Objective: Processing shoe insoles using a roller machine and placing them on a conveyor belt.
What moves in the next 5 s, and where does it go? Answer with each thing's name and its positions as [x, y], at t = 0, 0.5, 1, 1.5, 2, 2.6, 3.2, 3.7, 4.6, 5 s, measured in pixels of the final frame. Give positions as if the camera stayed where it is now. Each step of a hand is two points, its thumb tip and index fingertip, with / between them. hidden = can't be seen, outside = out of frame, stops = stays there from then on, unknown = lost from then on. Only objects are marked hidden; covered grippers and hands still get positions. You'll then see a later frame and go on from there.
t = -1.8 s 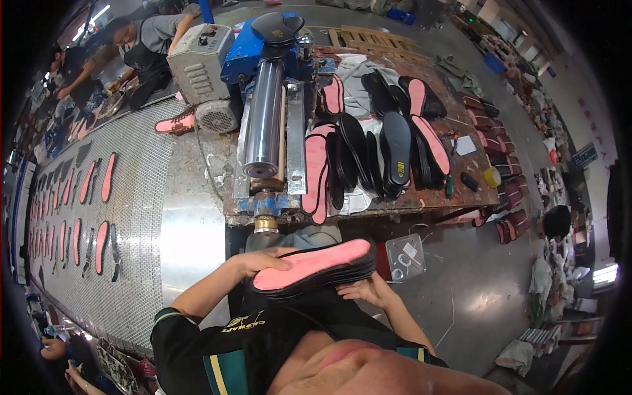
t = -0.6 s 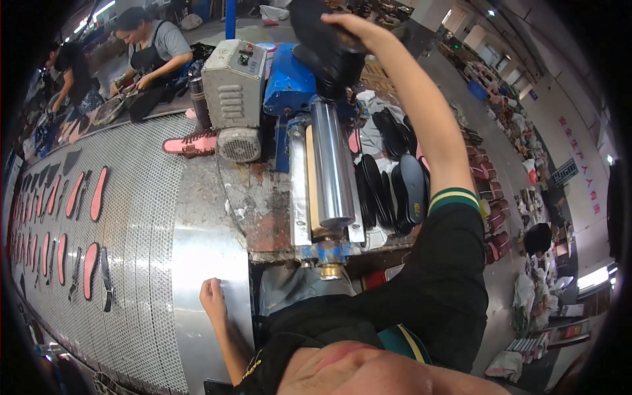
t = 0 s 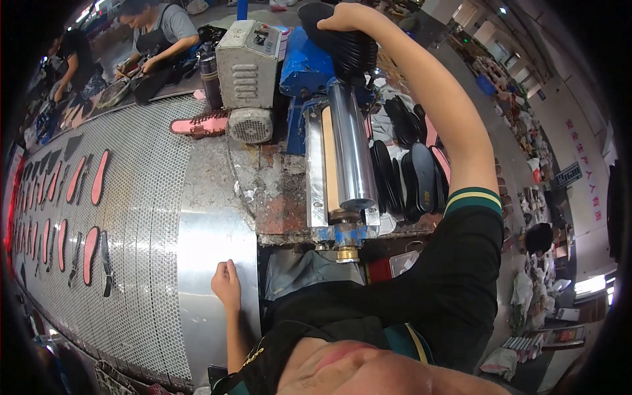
black insole with pink underside: hidden hidden hidden hidden [399, 94] [317, 149] [212, 220] [132, 200] [112, 178] [112, 178]
left hand: [228, 263]/[230, 271] [225, 264]/[227, 271] [227, 262]/[228, 269] [226, 261]/[227, 268] [225, 263]/[228, 263] [285, 184]/[291, 128] [195, 241]/[209, 231] [109, 239]/[126, 223] [222, 224]/[224, 232] [226, 226]/[224, 232]
right hand: [315, 29]/[336, 20] [318, 36]/[336, 24] [324, 37]/[349, 31] [326, 23]/[347, 17] [432, 118]/[429, 93] [399, 200]/[402, 192] [332, 277]/[333, 278] [337, 276]/[336, 277] [388, 197]/[398, 193] [412, 190]/[432, 184]

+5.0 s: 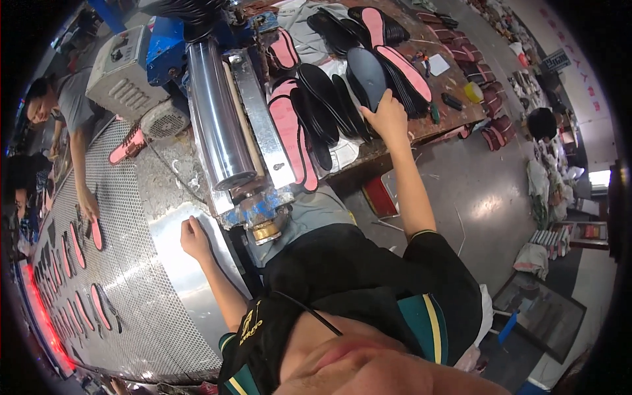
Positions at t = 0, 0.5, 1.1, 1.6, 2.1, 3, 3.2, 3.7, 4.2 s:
black insole with pink underside: [367, 79] [369, 71] [234, 120] [168, 174] [153, 271] [112, 303] stops
black insole with pink underside: hidden hidden [367, 83] [367, 83] [367, 83] [367, 83] [371, 83] [381, 78] [291, 89]
left hand: [192, 218]/[195, 223] [195, 218]/[196, 219] [206, 162]/[190, 107] [174, 207]/[152, 169] [154, 275]/[156, 265] [153, 251]/[162, 249] [187, 221]/[196, 223] [200, 214]/[207, 218] [185, 148]/[181, 123]
right hand: [367, 105]/[390, 90] [395, 106]/[403, 79] [328, 132]/[332, 105] [322, 229]/[323, 226] [320, 217]/[321, 216] [374, 136]/[378, 140] [377, 106]/[400, 94] [401, 108]/[411, 86] [338, 106]/[327, 58]

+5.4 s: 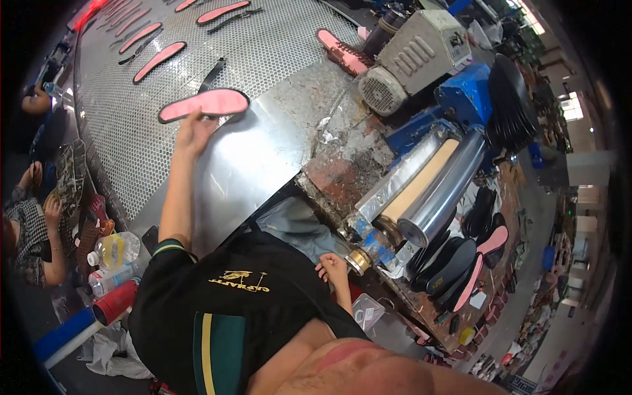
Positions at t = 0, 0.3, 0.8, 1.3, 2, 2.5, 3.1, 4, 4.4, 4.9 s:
black insole with pink underside: [203, 106] [169, 82] [171, 76] stops
black insole with pink underside: hidden hidden hidden hidden [512, 91] [516, 163] [427, 172] [235, 126] [244, 26] [244, 26]
left hand: [200, 106]/[208, 103] [168, 87]/[175, 85] [203, 104]/[206, 104] [224, 119]/[226, 122] [289, 143]/[286, 145] [281, 141]/[280, 145] [386, 159]/[430, 132] [204, 124]/[218, 122] [181, 43]/[193, 47] [280, 121]/[280, 127]
right hand: [323, 258]/[321, 260] [323, 258]/[321, 260] [323, 257]/[320, 259] [343, 290]/[343, 298] [519, 107]/[532, 112] [543, 229]/[547, 219] [436, 259]/[440, 249] [332, 259]/[325, 266] [333, 259]/[325, 263] [337, 278]/[332, 279]

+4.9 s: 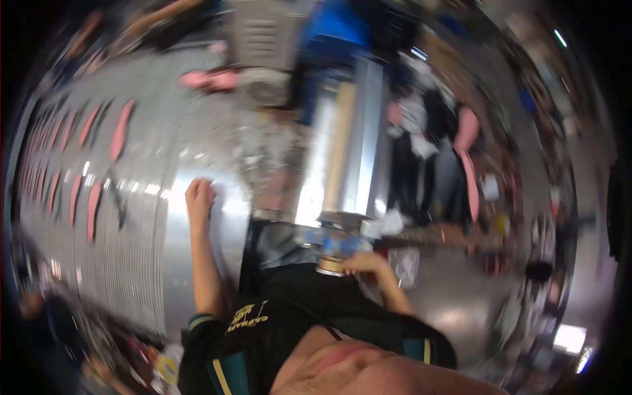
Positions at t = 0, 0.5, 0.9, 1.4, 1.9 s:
black insole with pink underside: [447, 183] [442, 182] [455, 181] [411, 168] [299, 137]
left hand: [205, 181]/[209, 184] [217, 182]/[216, 185] [219, 180]/[219, 184] [256, 150]/[258, 125] [271, 171]/[283, 111]
right hand: [350, 265]/[347, 267] [424, 209]/[450, 204] [447, 209]/[464, 203] [439, 206]/[442, 163] [349, 260]/[347, 262]

